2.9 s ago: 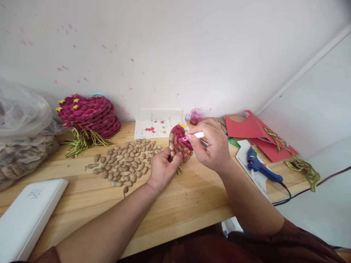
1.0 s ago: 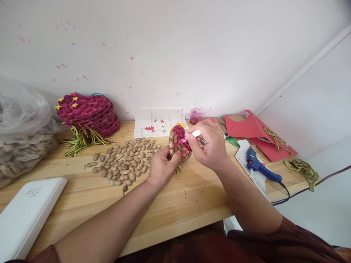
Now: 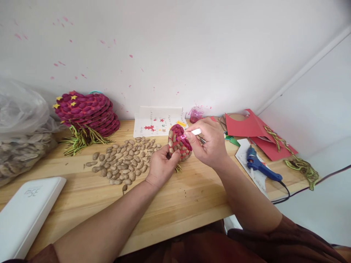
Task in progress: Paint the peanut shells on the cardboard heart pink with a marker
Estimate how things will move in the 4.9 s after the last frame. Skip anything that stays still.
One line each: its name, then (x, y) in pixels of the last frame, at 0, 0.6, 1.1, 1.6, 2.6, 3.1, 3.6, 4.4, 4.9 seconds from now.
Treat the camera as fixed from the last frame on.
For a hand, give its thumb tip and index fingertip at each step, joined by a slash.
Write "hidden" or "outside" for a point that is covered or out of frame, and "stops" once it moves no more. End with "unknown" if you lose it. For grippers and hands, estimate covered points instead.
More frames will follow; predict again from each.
left hand: (179, 151)/(177, 157) (179, 151)/(179, 154) (179, 150)/(179, 153) (178, 149)/(178, 153) (179, 148)/(179, 151) (178, 147)/(178, 152) (179, 148)/(178, 152) (179, 146)/(176, 152) (181, 144)/(171, 153)
right hand: (189, 133)/(188, 136) (193, 128)/(192, 131) (188, 133)/(187, 136) (186, 136)/(186, 139) (191, 131)/(189, 134) (193, 129)/(192, 131) stops

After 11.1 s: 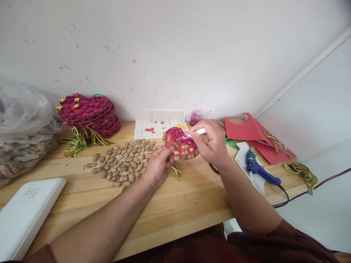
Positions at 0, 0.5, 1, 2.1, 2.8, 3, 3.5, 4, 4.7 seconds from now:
red cardboard heart with peanut shells: (180, 145) (182, 145) (182, 145) (178, 141) stops
white marker with pink tip: (194, 134) (194, 133) (197, 132) (202, 130) (200, 113) (199, 112) (201, 110) (211, 105) (198, 134)
left hand: (177, 147)/(169, 157) (180, 148)/(170, 158) (181, 148)/(171, 157) (183, 148)/(175, 154) (185, 149)/(179, 152) (185, 149)/(180, 152) (184, 148)/(177, 153) (182, 146)/(176, 153) (180, 148)/(178, 152)
right hand: (193, 132)/(191, 134) (193, 131)/(190, 133) (195, 130)/(193, 132) (201, 126)/(200, 129) (198, 111)/(200, 115) (196, 111)/(198, 115) (200, 108)/(200, 112) (213, 101)/(211, 104) (198, 132)/(196, 133)

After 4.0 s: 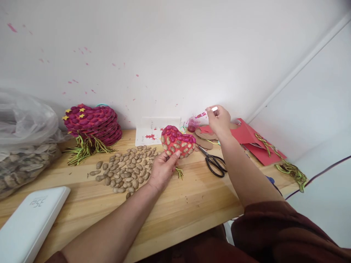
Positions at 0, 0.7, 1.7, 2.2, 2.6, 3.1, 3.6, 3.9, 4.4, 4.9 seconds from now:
white marker with pink tip: (207, 113) (196, 139) (193, 141) (192, 141) (193, 141) (195, 140) (195, 140) (196, 140) (193, 142) (196, 140)
right hand: (208, 109)/(206, 112) (197, 137)/(195, 139) (192, 139)/(191, 141) (192, 140)/(190, 142) (192, 140)/(191, 142) (195, 138)/(193, 139) (195, 139)/(193, 141) (196, 138)/(194, 141) (192, 141)/(190, 143) (195, 138)/(194, 141)

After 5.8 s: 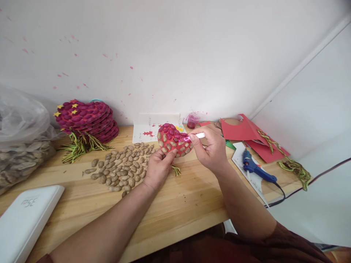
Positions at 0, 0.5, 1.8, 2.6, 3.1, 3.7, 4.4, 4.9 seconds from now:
left hand: (179, 149)/(173, 155) (179, 149)/(174, 155) (180, 151)/(179, 153) (179, 151)/(179, 150) (179, 150)/(178, 151) (179, 150)/(178, 152) (178, 149)/(172, 157) (179, 149)/(172, 156)

